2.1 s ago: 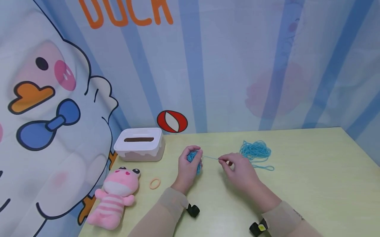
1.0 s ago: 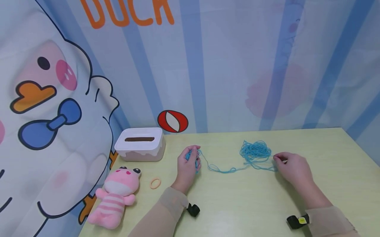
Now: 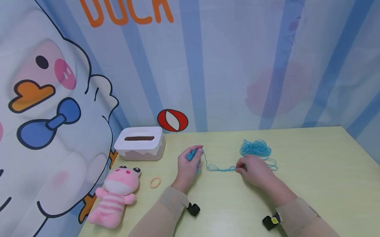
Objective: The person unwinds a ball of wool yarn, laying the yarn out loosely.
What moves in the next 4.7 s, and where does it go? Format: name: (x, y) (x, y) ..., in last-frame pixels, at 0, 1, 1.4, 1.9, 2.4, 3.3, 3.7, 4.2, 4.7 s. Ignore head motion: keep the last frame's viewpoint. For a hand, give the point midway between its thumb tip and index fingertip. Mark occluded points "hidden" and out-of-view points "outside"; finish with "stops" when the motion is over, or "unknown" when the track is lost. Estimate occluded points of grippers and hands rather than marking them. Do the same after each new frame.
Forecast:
left hand: (201, 146) (192, 145) (193, 144) (195, 144) (195, 145) (200, 146) (200, 146) (196, 146) (196, 147)
right hand: (232, 166) (273, 152) (270, 158) (232, 157) (204, 155) (239, 145) (255, 143) (271, 147) (257, 147)

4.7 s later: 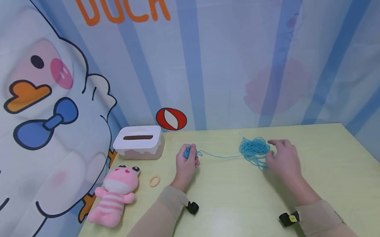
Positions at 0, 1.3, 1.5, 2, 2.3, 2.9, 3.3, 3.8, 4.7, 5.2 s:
right hand: (256, 145) (236, 147) (246, 146) (268, 149) (272, 153) (243, 148) (207, 153) (221, 145) (267, 147) (266, 155)

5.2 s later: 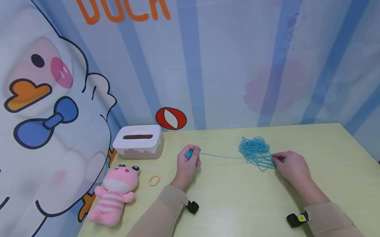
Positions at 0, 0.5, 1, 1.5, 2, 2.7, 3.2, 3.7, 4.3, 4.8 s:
right hand: (266, 155) (234, 149) (203, 154) (228, 151) (257, 146) (266, 151) (265, 155) (237, 152) (211, 159) (220, 150)

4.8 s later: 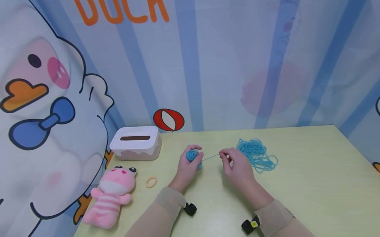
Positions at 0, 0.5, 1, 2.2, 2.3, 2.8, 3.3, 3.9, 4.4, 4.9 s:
ball of blue yarn: (193, 157) (190, 156) (188, 156) (193, 157) (193, 156) (193, 157) (198, 159) (202, 162) (201, 157) (200, 159)
left hand: (201, 148) (199, 148) (197, 147) (200, 147) (201, 147) (200, 148) (204, 150) (209, 157) (207, 153) (207, 154)
right hand: (218, 152) (243, 143) (262, 144) (216, 158) (208, 160) (212, 157) (219, 153) stops

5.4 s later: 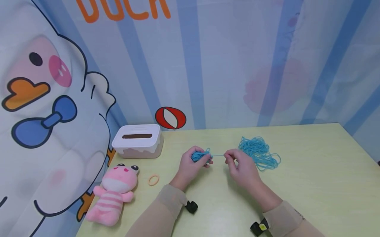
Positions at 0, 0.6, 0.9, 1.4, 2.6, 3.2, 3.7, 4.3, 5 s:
ball of blue yarn: (200, 157) (196, 153) (196, 154) (188, 152) (190, 154) (192, 155) (191, 154) stops
left hand: (207, 151) (203, 146) (203, 148) (196, 143) (196, 146) (199, 147) (197, 145) stops
right hand: (222, 154) (232, 149) (244, 143) (261, 140) (214, 151) (208, 155) (225, 151) (258, 148) (264, 154)

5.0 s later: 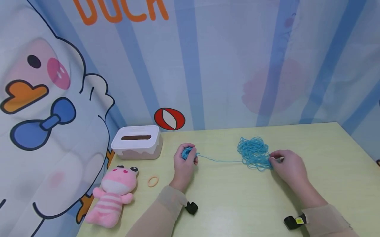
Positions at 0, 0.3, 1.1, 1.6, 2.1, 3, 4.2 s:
right hand: (263, 153) (249, 148) (213, 153) (244, 151) (262, 151) (253, 148) (234, 148)

